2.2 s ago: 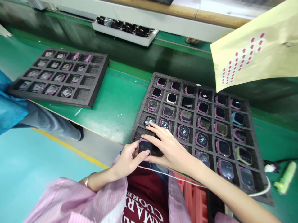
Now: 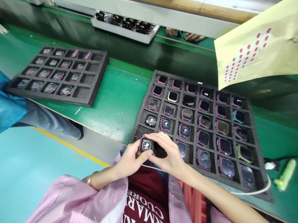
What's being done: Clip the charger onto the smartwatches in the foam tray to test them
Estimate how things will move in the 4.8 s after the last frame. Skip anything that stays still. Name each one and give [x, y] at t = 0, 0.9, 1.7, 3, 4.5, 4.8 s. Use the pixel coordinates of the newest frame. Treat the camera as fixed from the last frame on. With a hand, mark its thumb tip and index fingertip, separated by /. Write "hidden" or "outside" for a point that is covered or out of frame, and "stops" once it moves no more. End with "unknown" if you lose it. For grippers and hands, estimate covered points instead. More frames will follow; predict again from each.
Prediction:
black charger clip with white cable: [145, 147] [140, 155] [154, 152] [158, 152] [157, 154] [150, 154]
purple smartwatch with yellow tag: [147, 145] [152, 135] [148, 137] stops
black smartwatch: hidden hidden [164, 142] [162, 150] [162, 154] [166, 146]
left hand: [152, 150]/[152, 145] [149, 176]/[148, 160] [162, 168]/[160, 158] [170, 158]/[164, 155] [162, 163]/[162, 151] [156, 167]/[155, 156]
right hand: [145, 150]/[144, 137] [146, 144]/[148, 129] [168, 149]/[167, 144] [164, 157]/[159, 142] [162, 159]/[163, 142] [167, 153]/[168, 137]

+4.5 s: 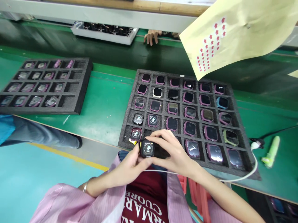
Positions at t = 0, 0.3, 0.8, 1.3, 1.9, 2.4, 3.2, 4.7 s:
black charger clip with white cable: [145, 149] [138, 150] [158, 147] [162, 153] [161, 154] [161, 155] [161, 156] [181, 151]
black smartwatch: [148, 149] [152, 140] stops
purple smartwatch: hidden hidden [173, 144] [167, 151] [166, 153] [165, 154] [164, 155] hidden
purple smartwatch: [192, 149] [192, 149] [192, 149] [192, 149] [192, 149] [192, 149] [192, 149] [201, 154]
left hand: [149, 158]/[150, 146] [144, 162]/[144, 152] [169, 165]/[164, 154] [171, 157]/[171, 152] [168, 156]/[168, 152] [167, 156]/[167, 153] [167, 157]/[167, 153] [192, 168]/[187, 158]
right hand: [148, 154]/[147, 137] [154, 147]/[154, 132] [172, 151]/[172, 140] [169, 158]/[165, 144] [166, 160]/[164, 144] [165, 161]/[163, 144] [165, 162]/[164, 145] [197, 160]/[193, 143]

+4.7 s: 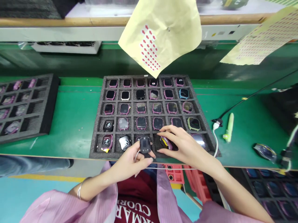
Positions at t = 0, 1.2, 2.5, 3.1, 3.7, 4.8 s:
black charger clip with white cable: [145, 145] [144, 145] [146, 152] stops
purple smartwatch: [166, 143] [161, 148] [149, 150] [149, 150] [147, 151] [149, 152]
left hand: [154, 159]/[152, 150] [152, 157]/[151, 151] [154, 153]/[153, 155] [153, 153]/[153, 154] [148, 156]/[148, 160] [154, 155]/[151, 158]
right hand: [162, 149]/[157, 134] [167, 157]/[154, 145] [146, 158]/[146, 144] [150, 157]/[147, 143] [153, 153]/[147, 143] [150, 158]/[145, 143]

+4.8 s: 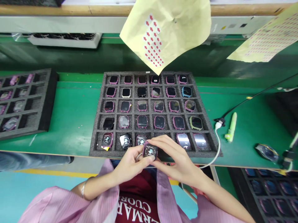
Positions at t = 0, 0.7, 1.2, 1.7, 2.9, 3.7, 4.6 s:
black charger clip with white cable: [149, 154] [147, 151] [147, 157] [149, 155] [148, 152] [148, 154] [151, 165]
purple smartwatch: [150, 152] [150, 150] [148, 155] [150, 153] [150, 150] [149, 153] [154, 163]
left hand: [155, 155]/[152, 158] [153, 153]/[152, 155] [151, 158]/[151, 162] [155, 158]/[154, 160] [156, 156]/[158, 150] [155, 157]/[155, 155] [155, 166]/[154, 170]
right hand: [152, 158]/[147, 143] [150, 155]/[146, 139] [155, 157]/[148, 145] [151, 165]/[147, 145] [153, 156]/[148, 141] [151, 157]/[147, 143] [160, 164]/[151, 150]

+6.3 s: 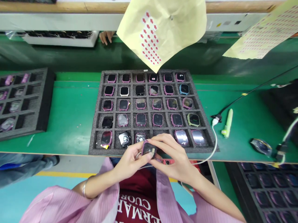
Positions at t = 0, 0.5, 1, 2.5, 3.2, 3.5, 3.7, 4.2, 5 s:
black charger clip with white cable: [148, 152] [146, 150] [140, 140] [145, 122] [145, 123] [145, 124] [145, 124] [146, 123] [164, 127]
purple smartwatch: [149, 150] [148, 149] [141, 138] [146, 120] [146, 121] [146, 122] [146, 122] [162, 121] hidden
purple smartwatch: [181, 137] [181, 137] [181, 137] [181, 137] [181, 137] [181, 137] [181, 137] [181, 134] [182, 130]
left hand: [155, 154]/[158, 149] [152, 152]/[155, 150] [144, 141]/[145, 143] [149, 119]/[147, 122] [148, 122]/[145, 124] [149, 123]/[145, 124] [149, 123]/[145, 124] [154, 131]/[150, 122] [169, 142]/[167, 132]
right hand: [151, 156]/[148, 142] [149, 154]/[147, 140] [147, 140]/[141, 132] [146, 127]/[143, 113] [146, 127]/[142, 114] [146, 127]/[142, 114] [146, 127]/[142, 115] [156, 128]/[155, 113] [180, 134]/[179, 120]

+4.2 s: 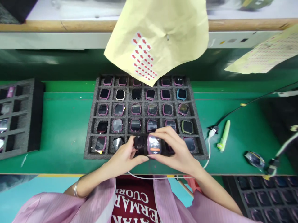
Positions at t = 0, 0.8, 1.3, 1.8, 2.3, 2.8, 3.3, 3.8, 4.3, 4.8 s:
black charger clip with white cable: [139, 143] [158, 146] [156, 149] [157, 153] [156, 153] [159, 148] [164, 150] [161, 151] stops
purple smartwatch: [175, 147] [178, 150] [158, 149] [159, 151] [158, 151] [180, 148] [178, 147] stops
purple smartwatch: [189, 144] [189, 144] [189, 144] [189, 144] [189, 144] [190, 145] [191, 146] [164, 155] [161, 151] [161, 151]
left hand: [146, 155]/[144, 141] [162, 164]/[161, 152] [164, 154]/[162, 151] [164, 156]/[162, 157] [165, 157]/[162, 157] [170, 165]/[163, 155] [172, 167]/[166, 158] [176, 171]/[170, 152] [171, 156]/[167, 152] [168, 156]/[158, 149]
right hand: [149, 152]/[148, 136] [173, 156]/[172, 142] [159, 155]/[155, 144] [160, 159]/[157, 143] [159, 159]/[156, 143] [180, 155]/[177, 141] [192, 152]/[187, 139] [172, 163]/[170, 150] [162, 158]/[161, 143] [161, 160]/[160, 144]

